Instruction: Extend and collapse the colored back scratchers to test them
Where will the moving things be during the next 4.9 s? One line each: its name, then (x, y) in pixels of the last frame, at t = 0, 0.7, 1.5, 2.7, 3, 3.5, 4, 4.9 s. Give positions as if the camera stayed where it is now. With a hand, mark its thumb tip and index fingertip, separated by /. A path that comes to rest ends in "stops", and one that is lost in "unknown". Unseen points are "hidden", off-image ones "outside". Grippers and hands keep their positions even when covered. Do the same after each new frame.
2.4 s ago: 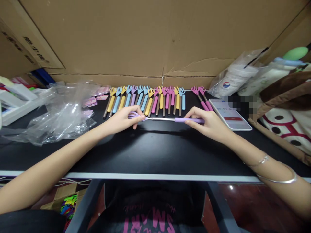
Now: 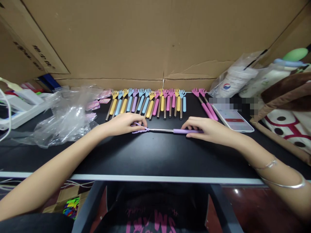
purple telescopic back scratcher: (168, 131) (167, 131) (168, 131) (169, 131) (171, 124) (175, 115) (174, 106) (176, 103)
left hand: (145, 128)/(145, 128) (145, 128)/(144, 128) (146, 128)/(145, 128) (157, 131)/(156, 128) (153, 123)/(144, 123) (122, 113)/(114, 113) (94, 106)/(84, 109) (78, 103)/(83, 100)
right hand: (187, 135)/(185, 131) (186, 136)/(184, 131) (187, 135)/(184, 131) (175, 133)/(175, 131) (184, 125)/(189, 126) (219, 117)/(227, 119) (243, 111)/(245, 109) (259, 107)/(264, 105)

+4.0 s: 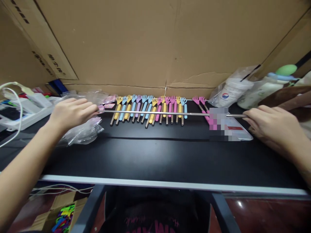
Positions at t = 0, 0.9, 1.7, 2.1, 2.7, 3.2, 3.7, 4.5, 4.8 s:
purple telescopic back scratcher: (176, 113) (177, 111) (177, 111) (176, 111) (176, 113) (175, 117) (175, 119) (176, 123) (177, 121)
left hand: (101, 111)/(91, 114) (86, 107)/(90, 105) (90, 107)/(92, 107) (93, 108)/(91, 107) (94, 110)/(95, 108) (108, 116)/(111, 113) (124, 118)/(128, 116) (142, 124)/(143, 122) (138, 123)/(136, 119)
right hand: (241, 119)/(243, 118) (256, 116)/(260, 114) (255, 115)/(258, 112) (252, 117)/(252, 115) (252, 122)/(249, 117) (235, 121)/(232, 117) (219, 123)/(215, 121) (205, 126)/(201, 124) (210, 124)/(207, 122)

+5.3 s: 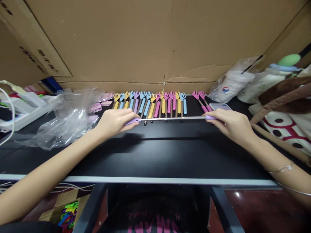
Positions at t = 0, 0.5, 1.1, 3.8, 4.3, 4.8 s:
left hand: (138, 121)/(135, 118) (148, 122)/(145, 120) (157, 124)/(153, 123) stops
right hand: (209, 119)/(205, 117) (200, 124)/(197, 121) (188, 125)/(185, 123) unknown

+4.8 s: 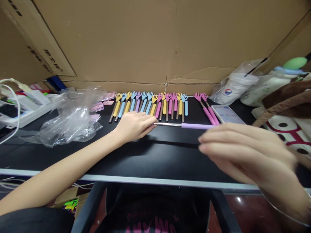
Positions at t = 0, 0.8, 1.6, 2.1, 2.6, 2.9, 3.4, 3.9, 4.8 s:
purple telescopic back scratcher: (178, 126) (175, 122) (176, 112) (174, 107) (175, 107) (175, 106) (175, 103) (174, 106) (177, 108)
left hand: (156, 124)/(151, 123) (155, 121)/(147, 120) (119, 109)/(114, 109) (101, 103)/(97, 106) (95, 101)/(93, 105) (94, 101)/(93, 104) (88, 99)/(84, 99) (86, 100)/(85, 98) (83, 101)/(85, 99)

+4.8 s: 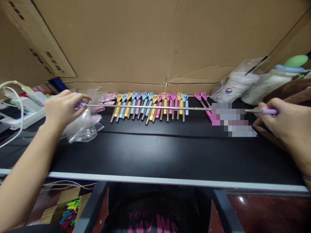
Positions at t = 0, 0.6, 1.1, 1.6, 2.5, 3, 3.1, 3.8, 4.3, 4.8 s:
purple telescopic back scratcher: (177, 108) (175, 110) (174, 113) (174, 115) (177, 119) (175, 117) (175, 117) (174, 115) (176, 120) (175, 122)
left hand: (85, 102)/(87, 100) (86, 105)/(89, 104) (91, 107)/(93, 109) (102, 109)/(107, 111) (137, 119)/(141, 121) (138, 117)/(140, 116) (138, 116)/(139, 115) (141, 116)/(135, 114) (151, 122)/(147, 119) (156, 124)/(152, 122)
right hand: (260, 106)/(267, 109) (256, 107)/(264, 111) (244, 111)/(253, 115) (231, 113)/(240, 118) (204, 116)/(212, 118) (205, 122)/(206, 120) (207, 121)/(208, 119) (212, 119)/(209, 116) (204, 123)/(200, 119) (192, 126)/(191, 124)

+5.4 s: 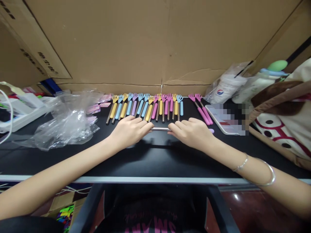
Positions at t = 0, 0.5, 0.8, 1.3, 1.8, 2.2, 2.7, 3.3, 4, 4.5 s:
purple telescopic back scratcher: (169, 129) (170, 111) (172, 108) (172, 107) (174, 108) (175, 116) (174, 123) (178, 119) (173, 106) (173, 108)
left hand: (150, 127)/(147, 129) (98, 108)/(94, 114) (91, 104)/(87, 109) (87, 106)/(81, 107) (101, 107)/(95, 109) (146, 118)/(137, 119) (152, 123)/(142, 125) (162, 120)/(154, 121) (91, 102)/(84, 107) (90, 106)/(84, 106)
right hand: (168, 130)/(176, 132) (227, 114)/(235, 117) (239, 113)/(247, 114) (246, 112)/(252, 113) (236, 113)/(245, 114) (195, 117)/(203, 120) (186, 123)/(194, 125) (176, 119)/(180, 121) (240, 112)/(249, 113) (243, 114)/(248, 115)

